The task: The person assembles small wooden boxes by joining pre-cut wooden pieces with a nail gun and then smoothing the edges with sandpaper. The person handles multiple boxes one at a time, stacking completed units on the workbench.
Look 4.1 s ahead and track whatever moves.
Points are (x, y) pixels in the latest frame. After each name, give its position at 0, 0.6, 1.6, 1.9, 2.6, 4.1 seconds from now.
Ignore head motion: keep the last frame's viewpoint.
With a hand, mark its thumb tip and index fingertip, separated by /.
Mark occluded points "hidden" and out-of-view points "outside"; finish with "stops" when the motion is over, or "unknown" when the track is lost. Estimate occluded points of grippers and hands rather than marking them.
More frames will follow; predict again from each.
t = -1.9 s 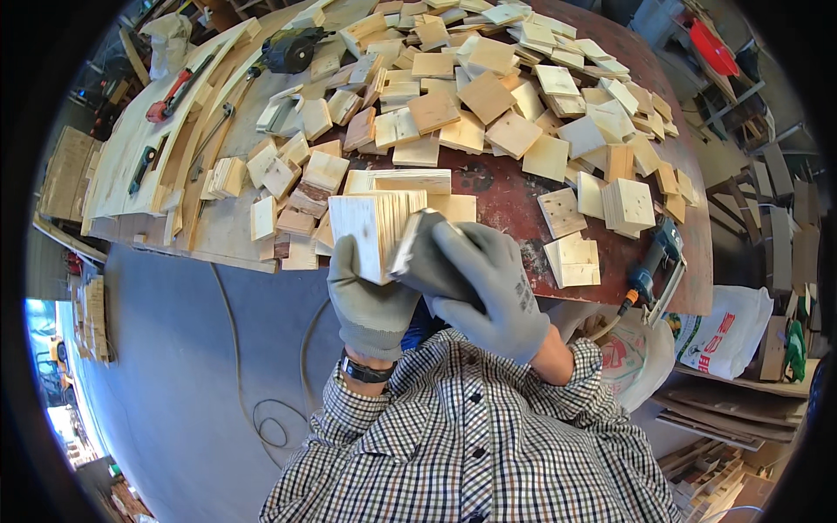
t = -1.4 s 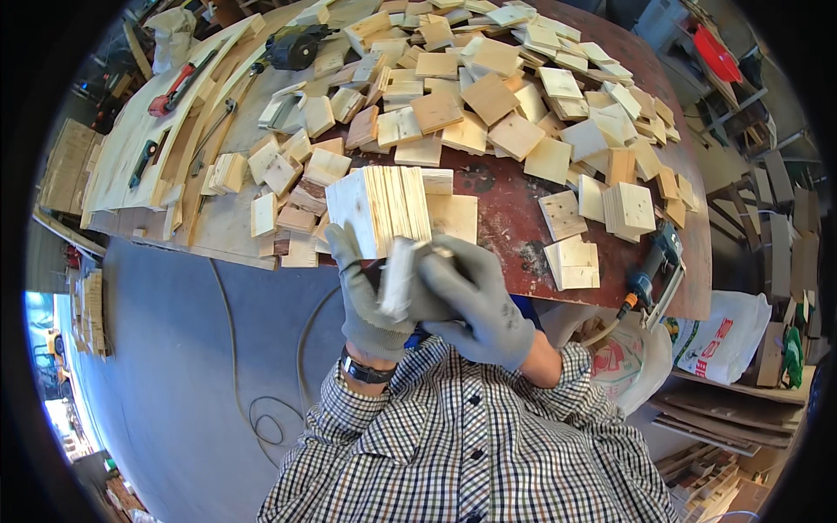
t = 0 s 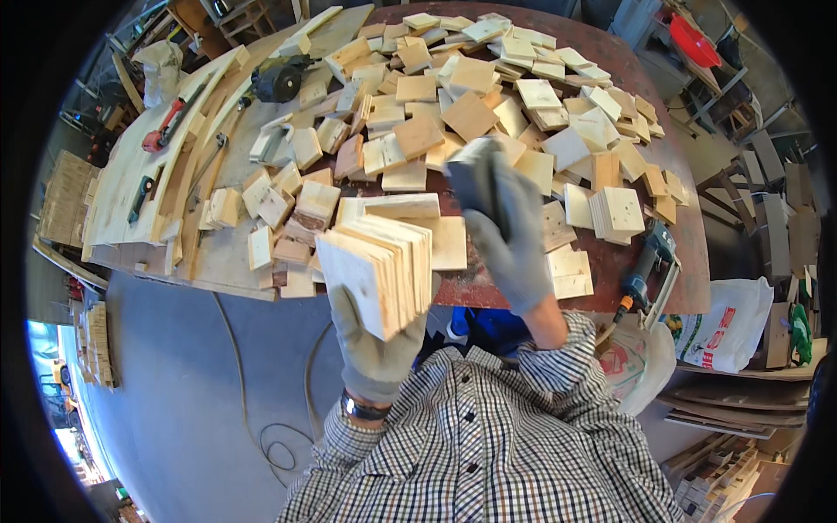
layered plywood block: (375, 272) (368, 309) (424, 299) (403, 292) (398, 310) (400, 334)
dark sandpaper block: (477, 183) (418, 291) (459, 254) (497, 231) (453, 276) (453, 241)
left hand: (321, 297)/(371, 249) (343, 324)/(387, 275) (435, 337)/(381, 259) (414, 321)/(370, 262) (429, 350)/(352, 276) (413, 379)/(373, 290)
right hand: (468, 231)/(494, 168) (459, 330)/(428, 239) (465, 295)/(455, 248) (501, 298)/(497, 208) (465, 280)/(450, 238) (481, 305)/(455, 229)

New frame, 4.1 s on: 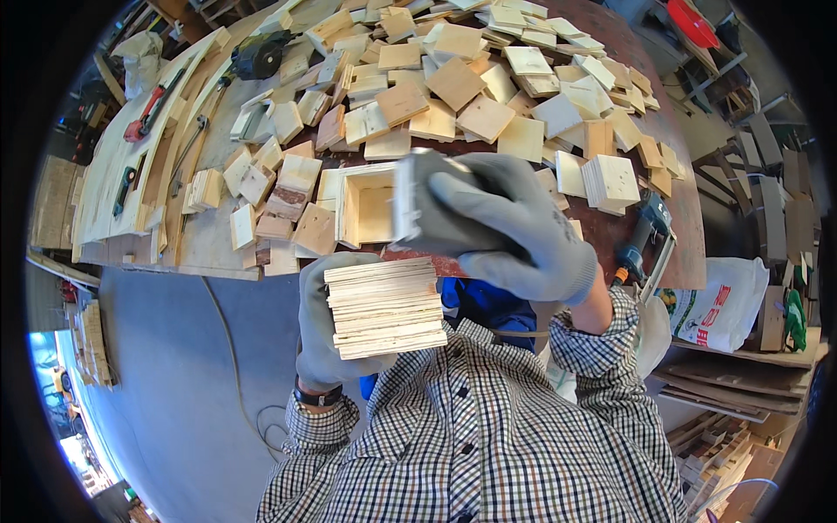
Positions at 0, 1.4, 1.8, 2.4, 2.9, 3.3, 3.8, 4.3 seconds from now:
layered plywood block: (385, 307) (366, 267) (353, 257) (370, 260) (371, 225) (362, 212) (395, 226) (416, 221)
dark sandpaper block: (438, 205) (458, 249) (405, 243) (373, 181) (402, 175) (485, 220) (467, 164) (487, 205)
left hand: (400, 356)/(354, 261) (318, 314)/(339, 258) (314, 290)/(347, 238) (315, 262)/(360, 221) (326, 228)/(391, 196) (318, 231)/(371, 193) (384, 254)/(400, 215) (447, 254)/(361, 200)
right hand: (470, 274)/(440, 192) (469, 292)/(476, 221) (430, 303)/(422, 216) (395, 226)/(378, 151) (425, 230)/(426, 146) (469, 271)/(483, 200) (471, 171)/(471, 125) (493, 242)/(511, 171)

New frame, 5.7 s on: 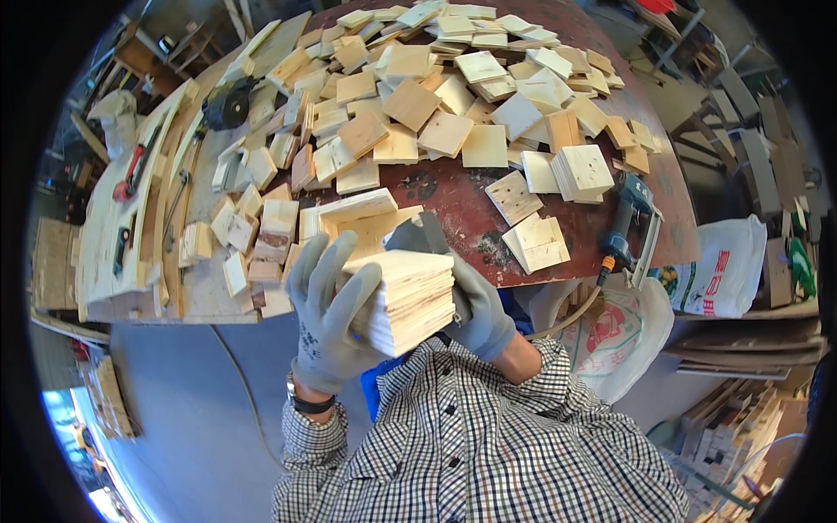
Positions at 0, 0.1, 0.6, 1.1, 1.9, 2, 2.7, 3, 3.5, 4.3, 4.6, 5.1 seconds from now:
layered plywood block: (408, 301) (402, 306) (373, 298) (377, 292) (370, 302) (373, 299) (373, 306) (377, 297) (369, 298) (334, 275) (342, 282) (336, 273)
dark sandpaper block: (421, 241) (418, 243) (407, 230) (448, 205) (456, 222) (438, 228) (460, 222) (428, 264) (455, 221) (392, 305) (362, 243) (385, 273)
left hand: (401, 313)/(363, 259) (405, 318)/(362, 260) (411, 314)/(333, 265) (401, 337)/(335, 263) (390, 340)/(330, 265) (394, 338)/(332, 263) (398, 313)/(345, 264) (398, 309)/(346, 260) (394, 319)/(335, 260) (277, 291)/(331, 248) (286, 291)/(339, 247) (285, 291)/(344, 243)
right hand: (422, 306)/(434, 245) (424, 300)/(431, 242) (419, 274)/(423, 205) (455, 253)/(447, 191) (473, 272)/(459, 203) (463, 289)/(443, 219) (481, 259)/(449, 237) (456, 291)/(421, 270) (462, 263)/(455, 204) (425, 335)/(392, 271) (401, 282)/(383, 207) (421, 311)/(393, 232)

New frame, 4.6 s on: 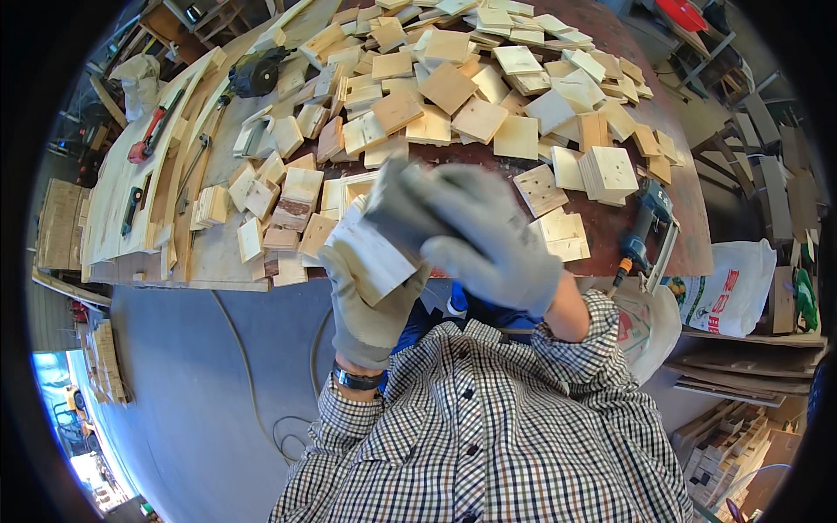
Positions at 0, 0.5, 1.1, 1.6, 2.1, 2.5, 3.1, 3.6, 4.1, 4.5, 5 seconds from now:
layered plywood block: (371, 251) (368, 240) (365, 240) (382, 219) (364, 219) (359, 216) (390, 238) (384, 276) (309, 244) (343, 284) (390, 294)
dark sandpaper block: (405, 209) (426, 241) (424, 292) (444, 186) (412, 208) (382, 236) (445, 240) (431, 217) (472, 214) (362, 230) (378, 241)
left hand: (313, 254)/(372, 215) (313, 252)/(377, 212) (299, 260)/(361, 218) (356, 240)/(401, 204) (342, 241)/(393, 208) (338, 247)/(389, 217) (405, 283)/(347, 226) (408, 302)/(337, 229) (267, 290)/(296, 208) (308, 283)/(348, 222) (345, 277)/(397, 231)
right hand: (441, 253)/(431, 175) (458, 285)/(440, 201) (459, 321)/(420, 257) (443, 230)/(463, 158) (422, 259)/(434, 180) (406, 283)/(398, 213) (431, 267)/(446, 203) (433, 258)/(432, 200) (471, 230)/(476, 175) (393, 286)/(369, 205) (416, 271)/(375, 217)

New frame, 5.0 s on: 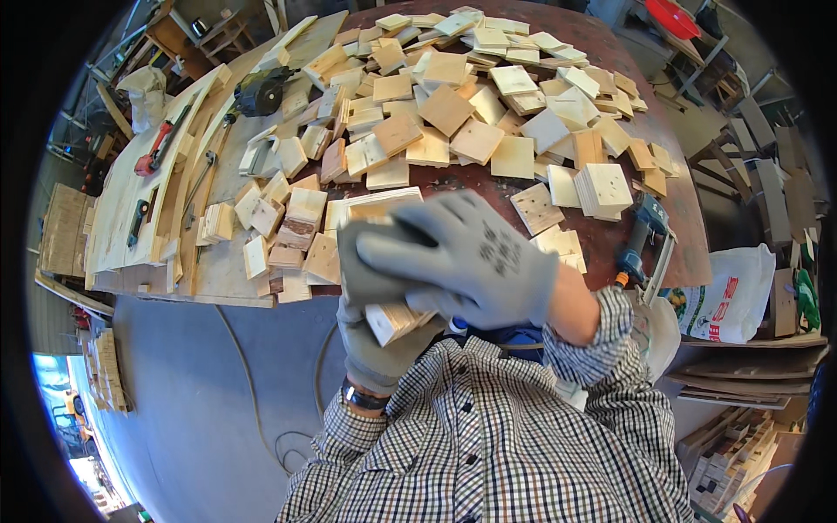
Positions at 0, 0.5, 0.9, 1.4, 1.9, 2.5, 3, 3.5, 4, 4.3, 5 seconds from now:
layered plywood block: (390, 311) (381, 274) (391, 264) (359, 264) (346, 270) (461, 286) (609, 359) hidden hidden hidden hidden
dark sandpaper block: (377, 261) (394, 236) (401, 184) (442, 189) (481, 258) (505, 246) stops
white woven sack with red and green print: (655, 340) (655, 340) (655, 340) (655, 340) (655, 340) (655, 340) (655, 340) (655, 340) (603, 364) (588, 322) (564, 347)
left hand: (347, 295)/(396, 251) (342, 265)/(394, 230) (343, 261)/(399, 231) (316, 276)/(364, 235) (380, 286)/(306, 257) (454, 318)/(432, 263) (536, 331)/(536, 276) (444, 315)/(440, 280) (431, 310)/(428, 281) (446, 301)/(443, 269) (406, 309)/(407, 279)
right hand: (413, 289)/(374, 239) (407, 284)/(390, 231) (411, 250)/(406, 198) (446, 202)/(459, 160) (486, 272)/(483, 244) (482, 334)/(517, 258) (627, 375)/(625, 353) (589, 335)/(597, 340) (615, 351)/(613, 356) (615, 304)/(625, 280) (527, 398)/(534, 411)

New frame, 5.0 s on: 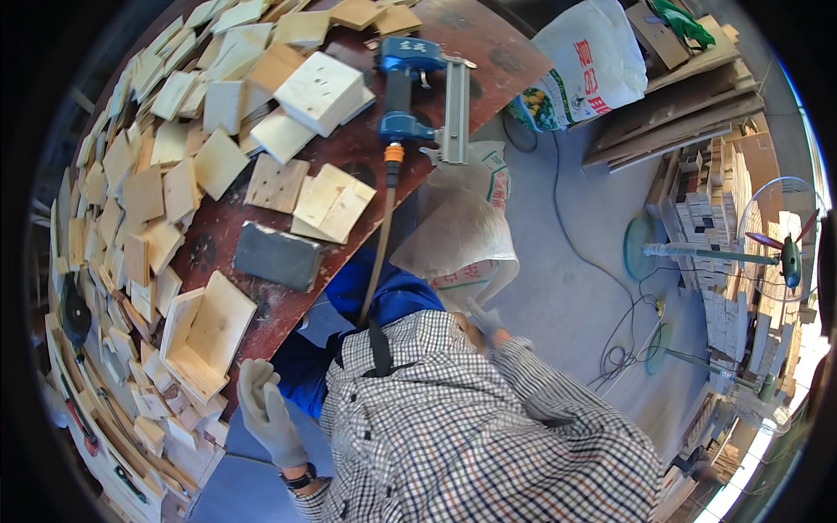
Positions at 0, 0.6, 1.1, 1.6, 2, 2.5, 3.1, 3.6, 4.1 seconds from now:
white woven sack with red and green print: (460, 229) (526, 194) (523, 226) (349, 308) stops
three-sided wooden corner jig: (207, 333) (207, 333) (207, 333) (207, 333) (207, 333) (207, 333) (216, 336) (216, 365) (182, 296)
pale square wood piece: (220, 163) (220, 163) (220, 163) (220, 163) (220, 163) (239, 143) (227, 331) (252, 321) (198, 252)
left hand: (268, 386)/(248, 360) (382, 317)/(375, 274) (465, 265)/(490, 228) (443, 268)/(447, 230) (290, 392)/(289, 381) (246, 392)/(211, 401) (229, 363)/(210, 359) (233, 401)/(215, 409) (197, 337)/(188, 345)
right hand: (468, 301)/(487, 300) (584, 195)/(566, 193) (557, 244)/(546, 247) (517, 143)/(546, 105) (276, 137)/(267, 99) (270, 144)/(229, 118) (260, 337)/(208, 296) (285, 358)/(229, 279) (221, 278)/(190, 221)

